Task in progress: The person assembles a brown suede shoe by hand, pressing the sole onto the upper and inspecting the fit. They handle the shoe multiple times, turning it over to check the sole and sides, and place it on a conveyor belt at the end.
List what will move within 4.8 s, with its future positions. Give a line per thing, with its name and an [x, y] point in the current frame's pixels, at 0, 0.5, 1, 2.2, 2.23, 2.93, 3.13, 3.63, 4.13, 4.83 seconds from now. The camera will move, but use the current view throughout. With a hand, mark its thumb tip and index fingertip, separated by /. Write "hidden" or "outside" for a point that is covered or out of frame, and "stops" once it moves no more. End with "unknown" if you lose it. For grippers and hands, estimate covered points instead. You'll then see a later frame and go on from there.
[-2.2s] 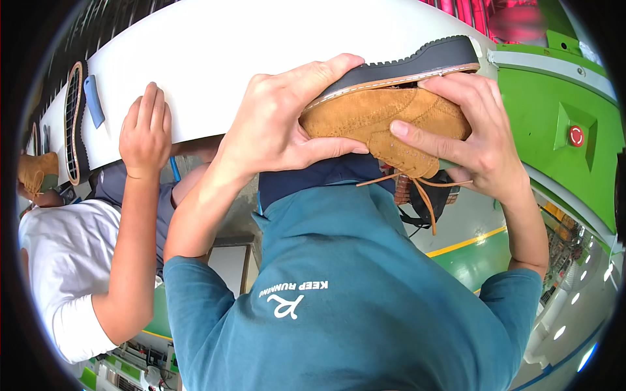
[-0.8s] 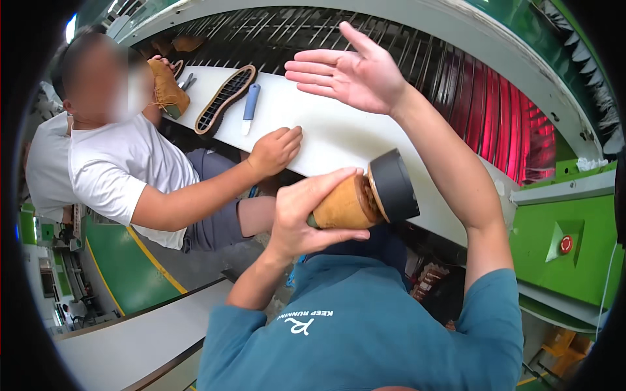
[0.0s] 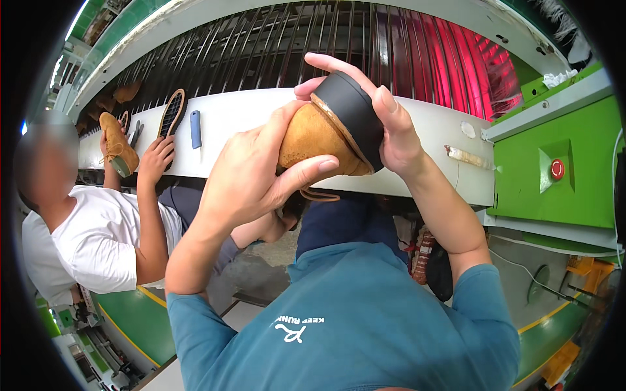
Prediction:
brown suede shoe with black sole: [331, 132] [346, 121] [369, 119] [384, 118] [385, 116] [439, 117] [436, 150] [387, 164] [368, 173] [365, 180]
left hand: [329, 164]/[306, 104] [342, 151]/[302, 105] [359, 149]/[329, 97] [379, 149]/[346, 94] [383, 148]/[351, 93] [428, 163]/[407, 93] [416, 199]/[406, 117] [379, 201]/[374, 141] [359, 241]/[347, 167] [360, 220]/[352, 177]
right hand: [384, 83]/[313, 62] [403, 53]/[353, 50] [415, 62]/[355, 50] [436, 70]/[398, 55] [435, 69]/[394, 55] [476, 96]/[430, 73] [473, 131]/[428, 102] [411, 204]/[389, 129] [359, 241]/[373, 187] [379, 217]/[356, 144]

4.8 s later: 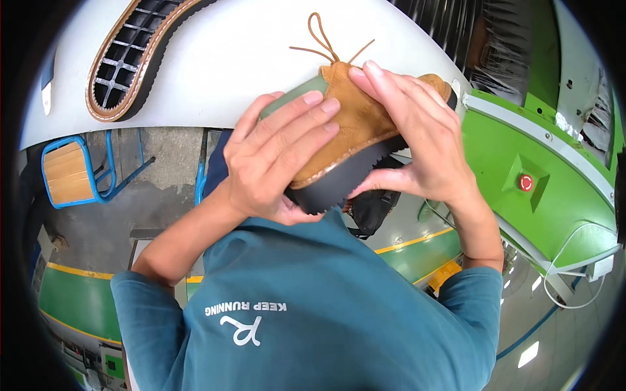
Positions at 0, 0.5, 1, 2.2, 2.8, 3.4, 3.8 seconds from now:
brown suede shoe with black sole: [354, 132] [363, 116] [379, 116] [383, 112] [386, 121] [406, 68] [374, 66]
left hand: [329, 187]/[331, 121] [331, 177]/[364, 91] [372, 143]/[394, 74] [380, 150]/[414, 96] [361, 144]/[416, 102] [455, 128]/outside outside
right hand: [361, 189]/[362, 72] [394, 145]/[412, 76] [397, 147]/[411, 79] [382, 154]/[426, 115] [384, 165]/[419, 119] [449, 133]/[410, 63] [436, 88]/[446, 65]

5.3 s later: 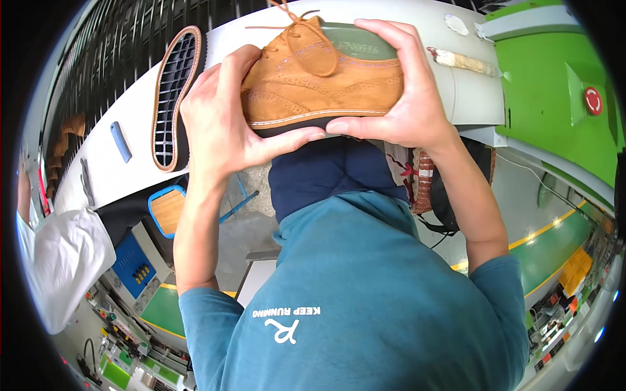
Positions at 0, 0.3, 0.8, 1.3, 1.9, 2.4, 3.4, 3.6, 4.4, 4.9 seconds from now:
brown suede shoe with black sole: [318, 83] [306, 72] [282, 90] [211, 122] [156, 193] [184, 186] hidden hidden hidden hidden
black sole with tan rim: [174, 98] [174, 98] [174, 98] [174, 98] [174, 98] [174, 98] [174, 98] [174, 98] [313, 88] [258, 45]
left hand: [313, 131]/[259, 49] [281, 121]/[241, 33] [315, 167]/outside [274, 197]/[122, 86] [187, 234]/[116, 221] [200, 246]/[160, 233] unknown
right hand: [337, 131]/[359, 21] [340, 155]/[353, 7] [269, 164]/[269, 24] [244, 215]/[159, 46] [247, 173]/[202, 81] [266, 125]/[250, 76] [269, 115]/[260, 90] [265, 118]/[255, 94] [313, 115]/[328, 79] outside

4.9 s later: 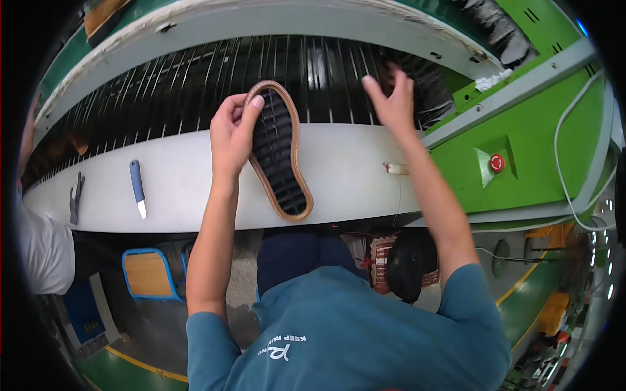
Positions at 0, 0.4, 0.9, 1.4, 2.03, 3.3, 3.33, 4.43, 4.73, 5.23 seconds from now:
black sole with tan rim: [278, 152] [270, 159] [269, 159] [218, 186] [209, 187] [275, 166] [275, 166] [277, 156] [268, 158] [276, 127]
brown suede upper on green last: [391, 76] [389, 80] [392, 99] [362, 140] [346, 136] [338, 144] [338, 144] [349, 159] [324, 176] [318, 196]
left hand: [255, 100]/[255, 100] [236, 112]/[245, 117] [237, 110]/[242, 114] [198, 127]/[207, 137] [194, 125]/[201, 134] [236, 103]/[245, 101] [236, 103]/[245, 101] [217, 96]/[254, 88] [206, 113]/[258, 95] [310, 169]/[279, 109]
right hand: [362, 86]/[386, 67] [381, 91]/[397, 80] [422, 102]/[390, 96] [346, 180]/[382, 138] [332, 167]/[356, 125] [341, 176]/[368, 131] [342, 175]/[368, 130] [343, 221]/[369, 159] [328, 245]/[347, 175] [317, 267]/[327, 195]

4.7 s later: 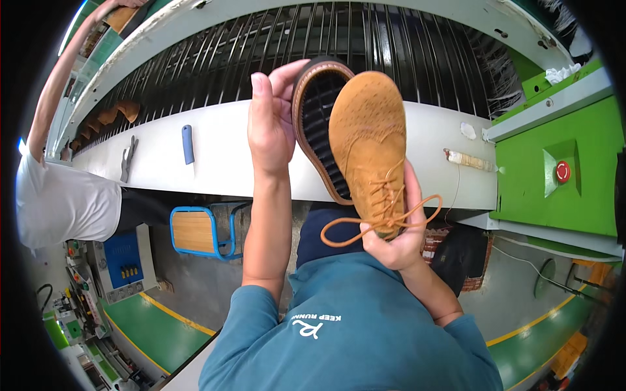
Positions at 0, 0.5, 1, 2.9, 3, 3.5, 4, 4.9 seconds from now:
black sole with tan rim: [318, 127] [326, 95] [325, 99] [326, 99] [325, 100] [322, 104] [324, 110] [333, 130]
brown suede upper on green last: [370, 152] [351, 170] [350, 174] [351, 176] [351, 176] [347, 181] [342, 190] [351, 206]
left hand: [248, 77]/[308, 61] [355, 143]/[324, 74] [355, 146]/[324, 80] [355, 147]/[321, 84] [354, 147]/[320, 84] [350, 154]/[321, 88] [337, 167]/[322, 94] [354, 187]/[345, 108]
right hand: [369, 228]/[402, 155] [353, 249]/[379, 174] [352, 252]/[377, 176] [352, 255]/[376, 179] [351, 254]/[379, 178] [354, 253]/[383, 178] [349, 262]/[375, 183] [347, 270]/[382, 192]

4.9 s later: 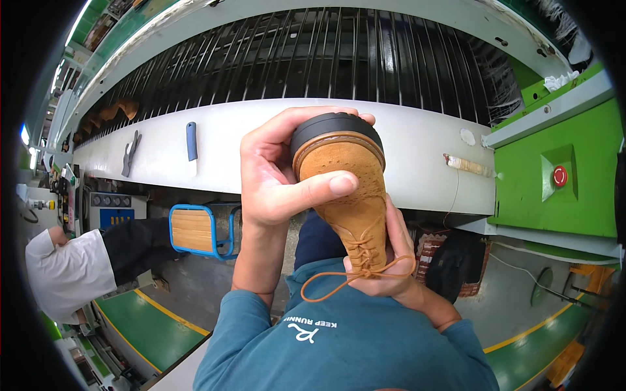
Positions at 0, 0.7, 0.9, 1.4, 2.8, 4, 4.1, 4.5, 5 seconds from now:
black sole with tan rim: [335, 129] [363, 133] [368, 129] [371, 130] [348, 173] [361, 172] [360, 170] [364, 147] [360, 125]
brown suede upper on green last: [350, 203] [408, 174] [409, 172] [412, 171] [361, 205] [361, 210] [359, 208] [367, 182] [310, 137]
left hand: [354, 181]/[347, 107] [369, 190]/[353, 124] [368, 180]/[354, 126] [370, 169]/[360, 123] [341, 220]/[324, 162] [331, 219]/[349, 163] [330, 217]/[348, 161] [323, 213]/[332, 124] [314, 150]/[292, 99]
right hand: [345, 269]/[381, 192] [403, 245]/[411, 174] [413, 241]/[414, 171] unknown

